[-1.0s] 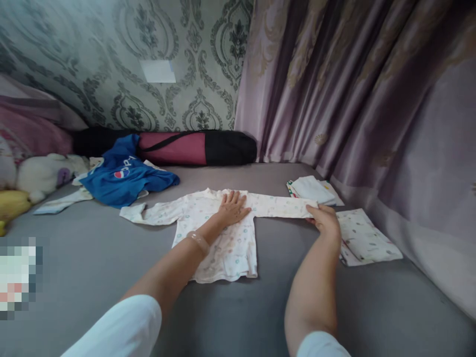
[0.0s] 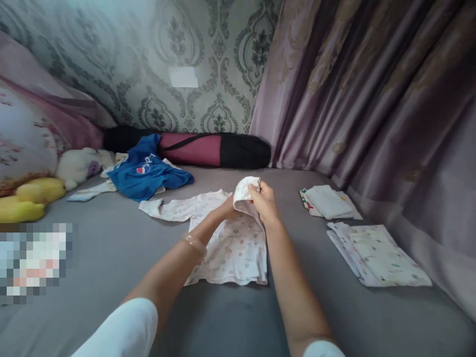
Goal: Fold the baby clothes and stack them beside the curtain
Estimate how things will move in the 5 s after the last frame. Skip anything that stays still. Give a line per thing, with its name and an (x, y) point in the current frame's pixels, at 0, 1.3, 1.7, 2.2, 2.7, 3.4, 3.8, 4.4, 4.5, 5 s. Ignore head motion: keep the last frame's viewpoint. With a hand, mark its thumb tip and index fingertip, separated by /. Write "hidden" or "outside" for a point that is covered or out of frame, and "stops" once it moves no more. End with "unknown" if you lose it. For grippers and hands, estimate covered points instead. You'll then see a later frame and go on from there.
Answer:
left hand: (248, 209)/(253, 199) (266, 216)/(262, 202) (269, 220)/(263, 203) (244, 194)/(243, 194) (221, 198)/(221, 201) (211, 199)/(212, 196) (207, 199)/(207, 190) (206, 200)/(206, 201) (206, 199)/(207, 198) (215, 208)/(221, 195)
right hand: (247, 185)/(247, 185) (319, 197)/(317, 196) (298, 186)/(297, 189) (278, 180)/(275, 184) (270, 184)/(266, 182) (243, 205)/(248, 197) (240, 207)/(247, 197) (242, 206)/(247, 198) (243, 201)/(246, 193) (221, 210)/(223, 201)

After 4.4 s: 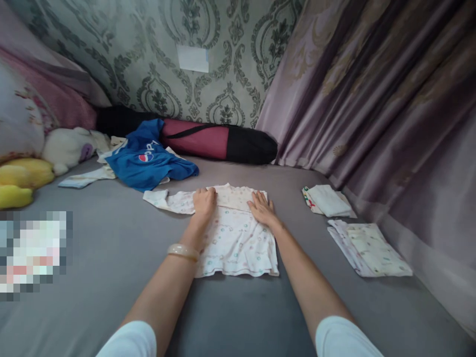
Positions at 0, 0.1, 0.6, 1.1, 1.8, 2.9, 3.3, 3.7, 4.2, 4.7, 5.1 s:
left hand: (215, 194)/(213, 194) (216, 192)/(215, 192) (224, 202)/(230, 190) (215, 196)/(217, 193) (218, 192)/(217, 191) (235, 205)/(231, 194) (229, 202)/(225, 192) (230, 202)/(224, 192) (230, 217)/(230, 205) (192, 247)/(187, 242) (197, 252)/(198, 240)
right hand: (250, 201)/(254, 193) (253, 197)/(254, 189) (230, 204)/(231, 195) (269, 196)/(266, 199) (264, 194)/(265, 188) (237, 204)/(237, 194) (246, 206)/(249, 194) (258, 205)/(260, 195) (270, 242)/(275, 249) (276, 251)/(275, 245) (280, 261)/(270, 249)

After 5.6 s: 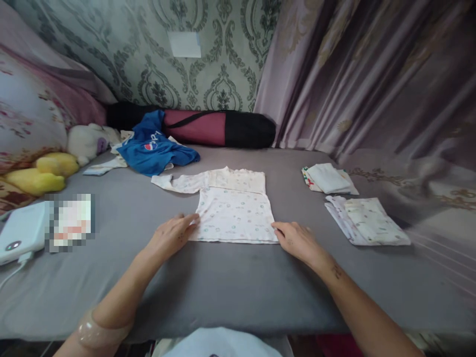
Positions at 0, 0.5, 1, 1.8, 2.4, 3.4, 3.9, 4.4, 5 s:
left hand: (194, 223)/(197, 218) (224, 208)/(223, 196) (224, 210)/(218, 196) (218, 201)/(218, 201) (176, 178)/(181, 179) unknown
right hand: (278, 229)/(273, 230) (226, 211)/(228, 197) (251, 218)/(252, 204) (249, 179)/(256, 172) (231, 177)/(235, 167) (207, 186)/(211, 176) (200, 178)/(204, 171) (198, 179)/(205, 171) (189, 184)/(197, 174)

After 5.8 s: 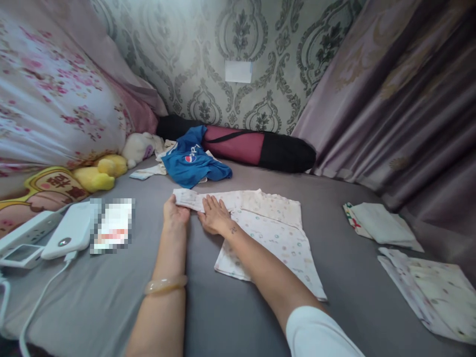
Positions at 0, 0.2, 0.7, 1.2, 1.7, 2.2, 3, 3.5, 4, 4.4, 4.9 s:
left hand: (174, 196)/(180, 186) (177, 190)/(181, 182) (259, 199)/(261, 190) (227, 191)/(231, 190) (245, 216)/(247, 207) (237, 214)/(244, 211) (238, 193)/(241, 190) (245, 197)/(244, 195) (245, 197)/(245, 196) (246, 199)/(245, 194) (254, 207)/(250, 198)
right hand: (198, 212)/(203, 199) (208, 199)/(210, 193) (277, 191)/(252, 198) (273, 203)/(268, 196) (287, 210)/(285, 205) (293, 210)/(293, 202) (290, 208)/(288, 205) (291, 204)/(287, 200) (292, 210)/(287, 206) (294, 209)/(288, 201) (257, 216)/(256, 203)

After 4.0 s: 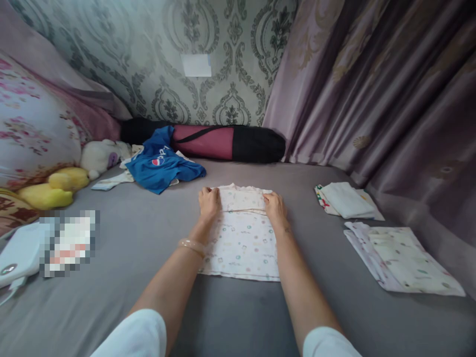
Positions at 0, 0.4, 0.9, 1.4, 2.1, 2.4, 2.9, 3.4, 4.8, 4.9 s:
left hand: (218, 193)/(219, 192) (219, 194)/(219, 190) (226, 201)/(224, 193) (228, 201)/(220, 191) (232, 196)/(227, 186) (237, 197)/(233, 187) (228, 198)/(221, 189) (210, 204)/(205, 196) unknown
right hand: (265, 199)/(261, 196) (265, 198)/(260, 191) (229, 209)/(229, 197) (242, 205)/(249, 195) (246, 200)/(252, 188) (244, 203)/(248, 192) (259, 198)/(266, 190) (250, 202)/(254, 193) (295, 283)/(277, 264) (292, 274)/(279, 263)

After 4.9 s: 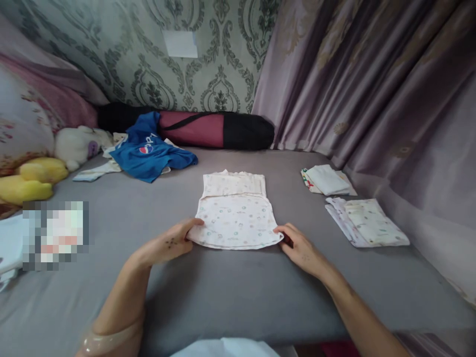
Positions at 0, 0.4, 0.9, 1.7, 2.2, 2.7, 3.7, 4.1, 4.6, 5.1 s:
left hand: (188, 244)/(204, 226) (193, 229)/(202, 224) (193, 230)/(202, 227) (201, 217)/(205, 219) (208, 190)/(209, 192) (205, 192)/(201, 184) (205, 199)/(209, 190) (221, 192)/(222, 182) (225, 197)/(223, 186) (226, 196)/(217, 187)
right hand: (284, 242)/(273, 234) (280, 227)/(275, 226) (287, 236)/(283, 237) (283, 227)/(281, 226) (269, 193)/(269, 194) (267, 194)/(266, 189) (269, 198)/(265, 190) (254, 193)/(252, 184) (230, 201)/(227, 189) (234, 199)/(238, 187)

